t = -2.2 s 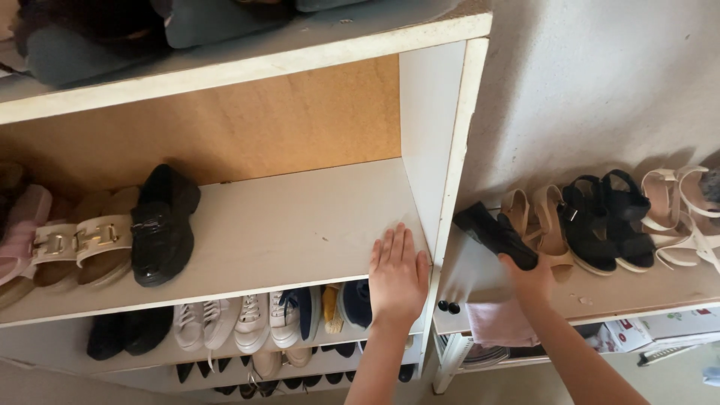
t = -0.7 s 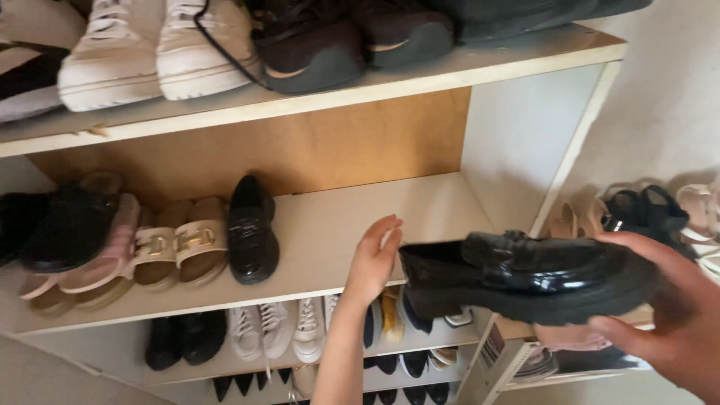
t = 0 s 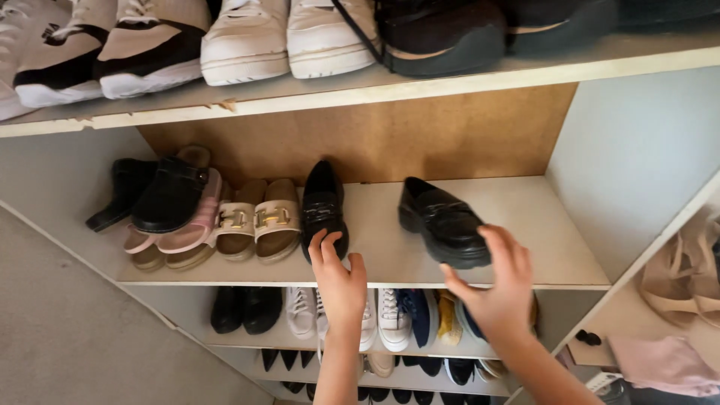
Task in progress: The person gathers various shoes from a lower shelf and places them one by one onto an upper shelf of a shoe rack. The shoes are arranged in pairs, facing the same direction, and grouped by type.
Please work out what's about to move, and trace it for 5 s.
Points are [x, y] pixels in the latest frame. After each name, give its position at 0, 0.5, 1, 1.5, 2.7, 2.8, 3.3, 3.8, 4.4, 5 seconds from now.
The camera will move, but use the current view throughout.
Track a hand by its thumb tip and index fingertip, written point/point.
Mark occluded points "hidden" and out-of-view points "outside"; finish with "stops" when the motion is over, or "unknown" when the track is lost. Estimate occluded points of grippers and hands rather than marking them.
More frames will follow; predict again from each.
glossy black loafer: [446, 223] [374, 217] [366, 213] stops
beige high-heeled sandal: [668, 279] [668, 279] [668, 279] [668, 279] [668, 279] [668, 279] [668, 279] [688, 266] outside [653, 317]
left hand: [349, 257]/[339, 237] [344, 253]/[305, 233] [342, 254]/[302, 233] [341, 254]/[302, 235] [590, 278]/[569, 250] [590, 278]/[571, 252] [592, 275]/[567, 251] [589, 275]/[564, 251] [588, 276]/[560, 249] [516, 268]/[503, 240]
right hand: [447, 265]/[479, 232] [369, 267]/[397, 232] [350, 268]/[379, 226] [358, 271]/[377, 229] [701, 319]/[712, 292] [701, 318]/[715, 295] [657, 314]/[661, 297] [657, 318]/[670, 308] outside outside/[654, 403]

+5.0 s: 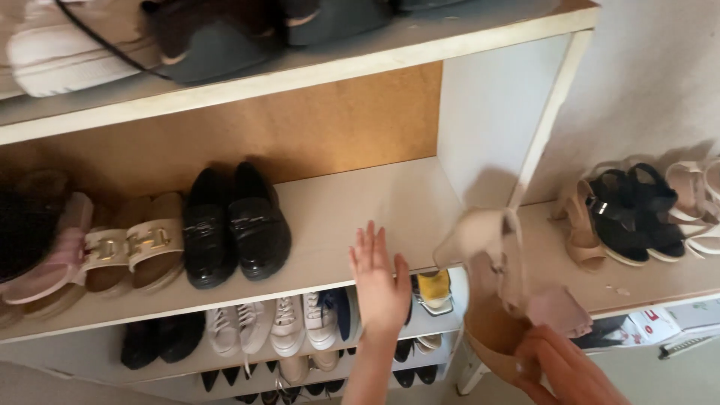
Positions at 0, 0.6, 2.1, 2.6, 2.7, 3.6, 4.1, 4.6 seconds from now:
beige high-heeled sandal: [493, 292] [319, 203] [295, 190] stops
left hand: [395, 257]/[382, 230] [304, 269]/[246, 255] [307, 271]/[250, 260] [417, 267]/[396, 235] [442, 261]/[423, 231] [458, 248]/[436, 224] stops
right hand: [514, 376]/[521, 362] [325, 259]/[336, 246] [339, 242]/[338, 212] [456, 272]/[460, 238] [503, 274]/[513, 243] [574, 266]/[583, 246] [568, 276]/[576, 263] [585, 280]/[596, 270]

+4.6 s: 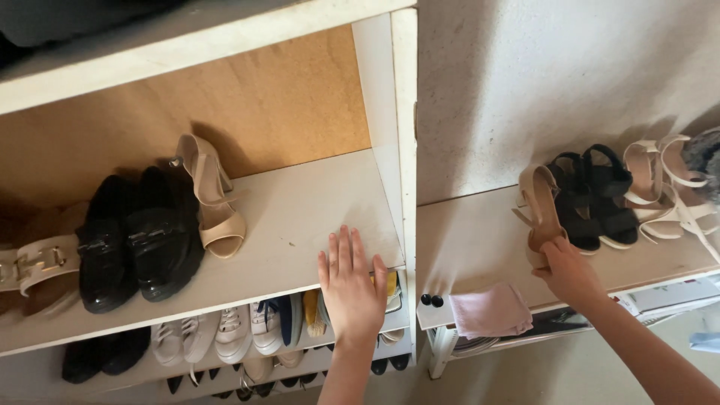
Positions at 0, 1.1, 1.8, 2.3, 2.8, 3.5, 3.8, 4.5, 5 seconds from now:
beige high-heeled sandal: [542, 214] [369, 310] [256, 189] [250, 178] [240, 180] [254, 188] stops
left hand: [377, 258]/[354, 230] [296, 271]/[273, 242] [261, 274]/[225, 246] [255, 276]/[219, 248] [255, 273]/[220, 246] [336, 292]/[318, 252] [453, 327]/[453, 284] [494, 281]/[480, 246] [482, 276]/[467, 244]
right hand: [535, 273]/[546, 262] [405, 395]/[406, 378] [267, 252]/[268, 228] [254, 238]/[260, 217] [251, 240]/[246, 215] [386, 287]/[380, 263] [506, 284]/[506, 255] [577, 251]/[586, 227] [570, 250]/[569, 231]

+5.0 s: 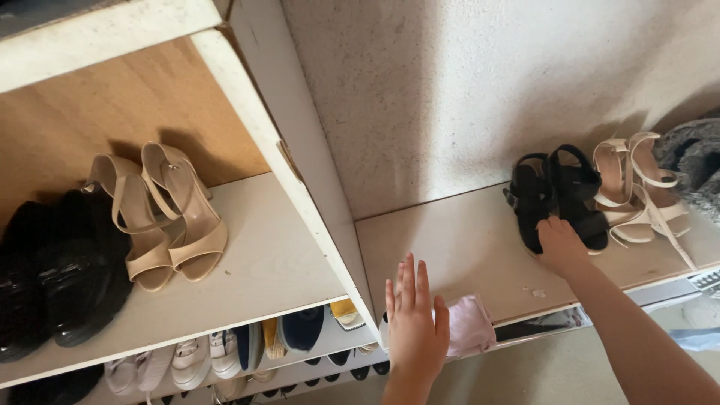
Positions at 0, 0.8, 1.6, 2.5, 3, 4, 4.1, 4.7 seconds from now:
black wedge sandal: [532, 202] [503, 284] [235, 263] [236, 202] [236, 195] [243, 211] stops
left hand: [437, 298]/[422, 263] [392, 339]/[389, 296] [196, 287]/[169, 253] [200, 291]/[162, 257] [198, 291]/[160, 257] [367, 358]/[368, 310] [404, 347]/[403, 299] [442, 292]/[428, 256]
right hand: [543, 253]/[542, 234] [519, 368]/[529, 338] [256, 356]/[259, 326] [235, 273]/[241, 247] [230, 258]/[240, 239] [457, 327]/[464, 293] [508, 313]/[519, 282] [575, 262]/[588, 233]

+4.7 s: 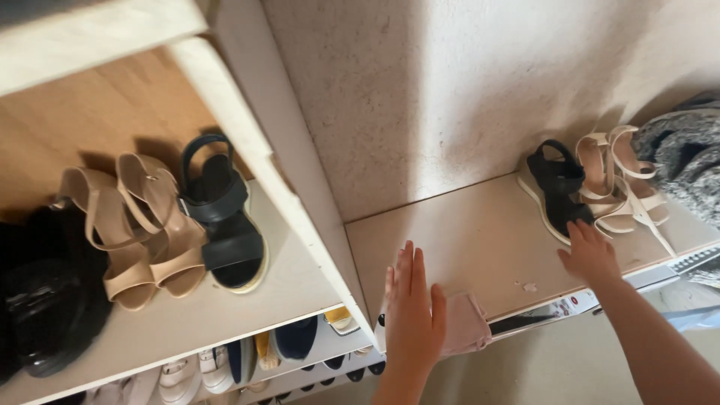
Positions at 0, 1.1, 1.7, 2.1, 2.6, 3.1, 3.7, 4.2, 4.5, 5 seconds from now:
black wedge sandal: [558, 191] [537, 253] [412, 359] [297, 328] [270, 305] [288, 210] [280, 202] [280, 195] stops
left hand: [434, 286]/[419, 251] [414, 312]/[403, 273] [283, 378]/[273, 338] [237, 338]/[198, 303] [254, 307]/[219, 273] [249, 311]/[229, 273] [250, 309]/[221, 275] [252, 310]/[225, 275] [234, 328]/[209, 295] outside/[41, 379]
right hand: [560, 250]/[570, 222] [535, 322]/[528, 298] outside outside/[313, 395] [272, 395]/[264, 368] [296, 280]/[282, 251] [329, 289]/[307, 269] [305, 280]/[298, 261] [258, 337]/[268, 297] [110, 401]/[118, 354]

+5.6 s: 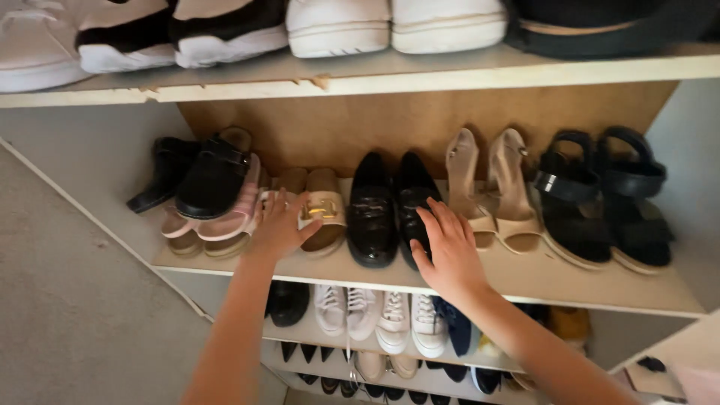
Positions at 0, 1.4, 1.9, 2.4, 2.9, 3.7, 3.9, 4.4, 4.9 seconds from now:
glossy black loafer: [419, 206] [421, 215] [346, 216] [329, 220] stops
glossy black loafer: [372, 210] [366, 207] [296, 242] [272, 237] [280, 235] [280, 235] [280, 235] [280, 235] hidden
pair of cream slides with gold buckles: [304, 210] [300, 203] [277, 180] [288, 183] [304, 182] [300, 184] [290, 185] stops
left hand: [322, 225]/[306, 194] [305, 194]/[295, 201] [277, 178]/[259, 179] [290, 185]/[271, 182] [321, 187]/[301, 183] [332, 178]/[317, 148] [376, 189]/[370, 159] [589, 284]/[591, 239] outside
right hand: [413, 243]/[419, 210] [369, 203]/[394, 204] [297, 193]/[312, 183] [314, 184]/[321, 179] [389, 208]/[397, 182] [430, 234]/[435, 206] [469, 231]/[471, 202] [626, 293]/[643, 251] outside

